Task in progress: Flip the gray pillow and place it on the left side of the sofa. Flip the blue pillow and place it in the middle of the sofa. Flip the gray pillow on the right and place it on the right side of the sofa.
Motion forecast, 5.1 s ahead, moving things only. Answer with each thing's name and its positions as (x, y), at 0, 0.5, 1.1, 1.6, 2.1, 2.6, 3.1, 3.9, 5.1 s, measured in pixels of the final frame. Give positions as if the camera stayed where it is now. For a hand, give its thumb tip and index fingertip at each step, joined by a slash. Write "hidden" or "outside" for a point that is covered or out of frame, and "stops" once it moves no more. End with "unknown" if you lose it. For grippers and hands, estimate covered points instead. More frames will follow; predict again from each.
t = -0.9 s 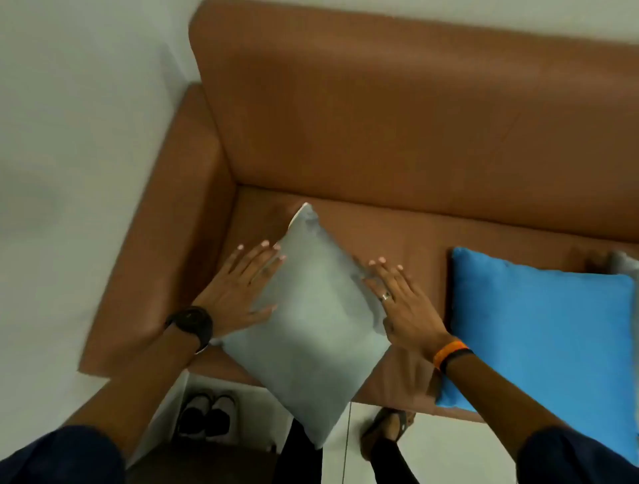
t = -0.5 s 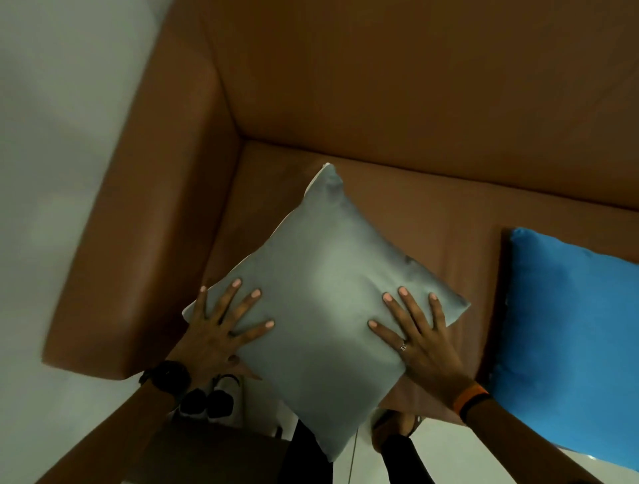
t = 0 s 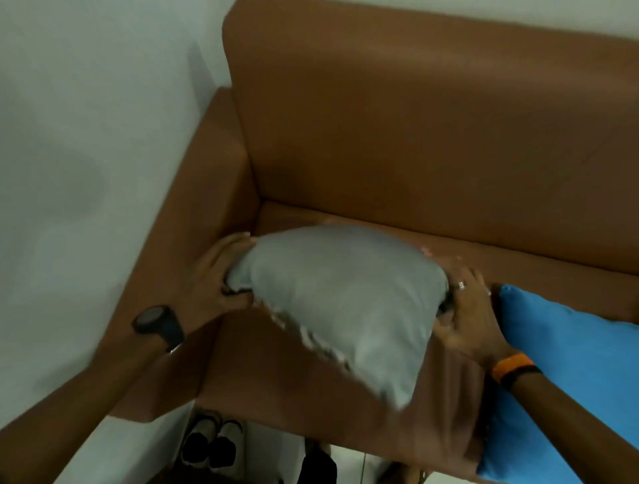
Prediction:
gray and cream floral pillow: (341, 294) (331, 157) (333, 161) (305, 177) stops
blue pillow with patterned side: (574, 384) (574, 384) (574, 384) (574, 384) (574, 384) (629, 407) (605, 217) (610, 210) (610, 210)
left hand: (263, 279)/(249, 233) (243, 150)/(241, 146) (237, 158)/(223, 137) (403, 290)/(415, 253) outside/(583, 449) (622, 472)/(612, 410) (549, 225)/(539, 192) outside outside
right hand: (423, 293)/(427, 244) (389, 137)/(394, 105) (403, 144)/(415, 108) (490, 268)/(499, 235) outside outside outside outside outside

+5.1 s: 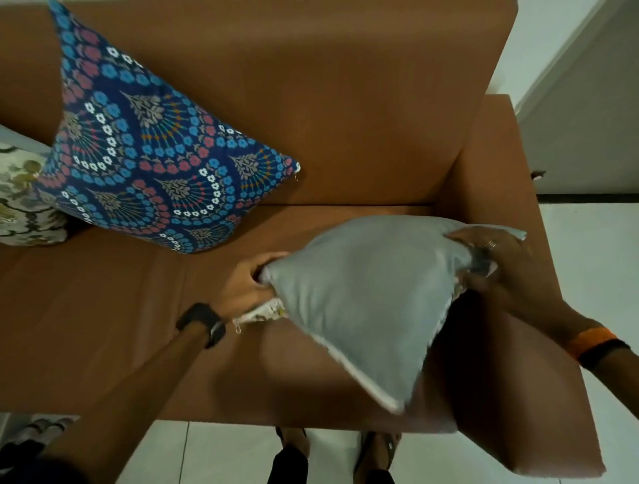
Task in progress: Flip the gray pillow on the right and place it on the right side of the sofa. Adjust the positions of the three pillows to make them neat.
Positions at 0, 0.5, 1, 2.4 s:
gray and cream floral pillow: (374, 289) (347, 140) (343, 135) (141, 185)
left hand: (286, 294)/(295, 256) (275, 137)/(269, 118) (341, 148)/(338, 106) (36, 125)/(23, 92)
right hand: (455, 272)/(450, 233) (441, 117)/(437, 124) (354, 133)/(369, 95) (73, 101)/(127, 73)

